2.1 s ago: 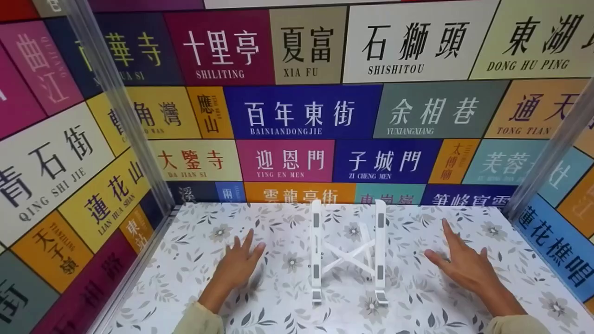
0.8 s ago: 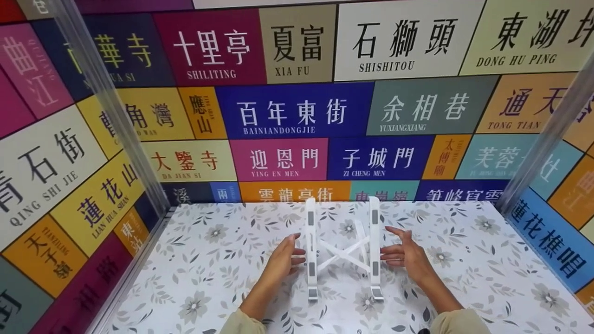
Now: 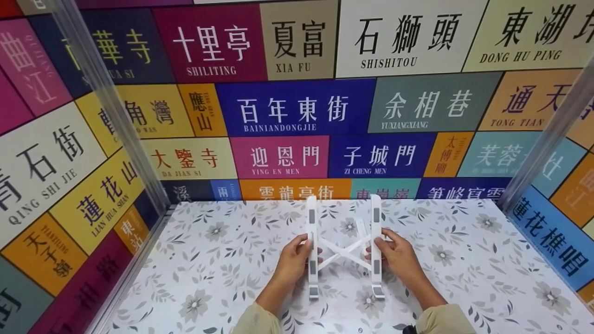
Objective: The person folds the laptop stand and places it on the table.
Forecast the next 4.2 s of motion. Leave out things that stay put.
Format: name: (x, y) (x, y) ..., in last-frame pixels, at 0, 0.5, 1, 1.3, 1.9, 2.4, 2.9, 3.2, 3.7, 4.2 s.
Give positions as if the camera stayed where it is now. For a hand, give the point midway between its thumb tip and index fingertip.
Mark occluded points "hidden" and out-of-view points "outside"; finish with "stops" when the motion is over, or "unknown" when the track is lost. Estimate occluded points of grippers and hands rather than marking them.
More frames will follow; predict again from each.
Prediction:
left hand: (320, 234) (320, 235) (321, 236) (321, 235) (324, 235) (329, 237) (333, 236) stops
right hand: (379, 229) (378, 232) (379, 231) (378, 232) (374, 232) (371, 233) (365, 233) (360, 233) (342, 236) (343, 236)

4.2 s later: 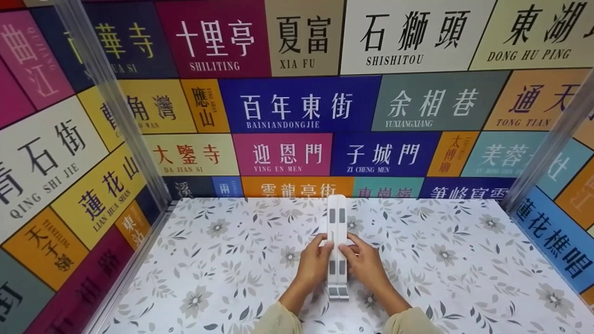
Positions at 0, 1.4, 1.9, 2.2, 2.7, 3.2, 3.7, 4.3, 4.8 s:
left hand: (339, 235) (337, 237) (343, 258) (344, 259) (345, 258) (345, 259) (346, 262) (339, 263) (331, 266)
right hand: (345, 234) (348, 234) (352, 205) (344, 189) (338, 192) (338, 193) (342, 193) (346, 195) (350, 198)

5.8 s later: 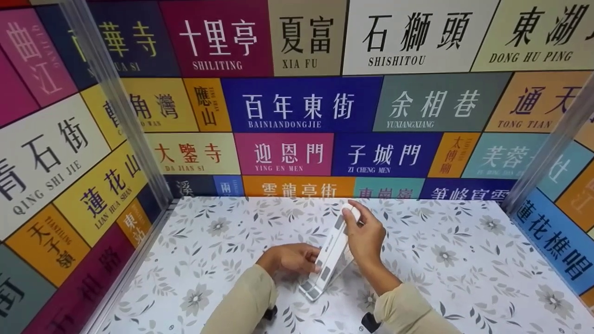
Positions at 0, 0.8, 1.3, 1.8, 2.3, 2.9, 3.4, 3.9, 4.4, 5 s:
left hand: (325, 266) (321, 275) (320, 282) (321, 284) (320, 283) (319, 282) (318, 279) (313, 270) (310, 261) (308, 253)
right hand: (351, 200) (366, 204) (360, 231) (359, 239) unknown

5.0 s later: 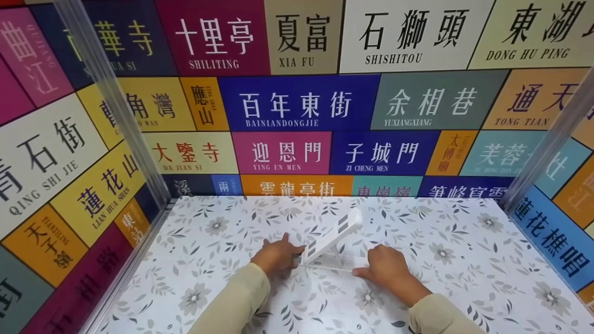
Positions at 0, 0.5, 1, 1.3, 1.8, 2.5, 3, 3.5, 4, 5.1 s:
white folding laptop stand: (332, 248) (332, 249) (333, 251) (332, 250) (334, 250) (335, 251) (337, 251) (336, 251) (338, 254) (343, 261)
left hand: (306, 252) (305, 247) (301, 240) (302, 237) (304, 239) (327, 238) (332, 237) (331, 236) (334, 233) (347, 235)
right hand: (369, 265) (367, 273) (365, 278) (365, 277) (365, 277) (370, 257) (371, 268) (371, 270) (366, 277) (359, 303)

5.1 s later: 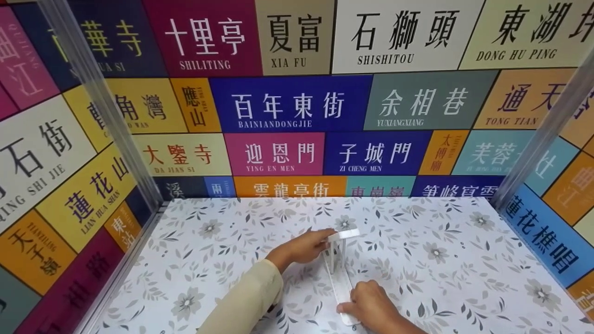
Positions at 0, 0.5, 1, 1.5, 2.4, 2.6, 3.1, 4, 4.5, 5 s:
left hand: (341, 235) (343, 235) (343, 236) (343, 235) (328, 249) (334, 256) (336, 262) (333, 255) (333, 251) (333, 244)
right hand: (354, 304) (348, 306) (348, 305) (346, 306) (354, 257) (351, 252) (345, 257) (344, 256) (342, 250) (342, 247)

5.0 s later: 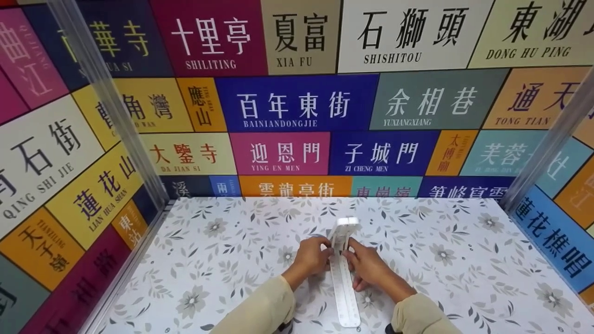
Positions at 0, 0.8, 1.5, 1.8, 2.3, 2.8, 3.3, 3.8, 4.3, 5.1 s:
white folding laptop stand: (341, 261) (342, 261) (341, 262) (342, 265) (344, 269) (344, 267) (344, 274) (344, 278) (342, 281) hidden
left hand: (338, 245) (335, 235) (341, 224) (343, 237) (346, 246) (347, 244) (341, 255) (342, 265) (344, 275) unknown
right hand: (347, 248) (357, 233) (359, 221) (354, 236) (355, 246) (355, 244) (351, 256) (352, 267) (353, 273) unknown

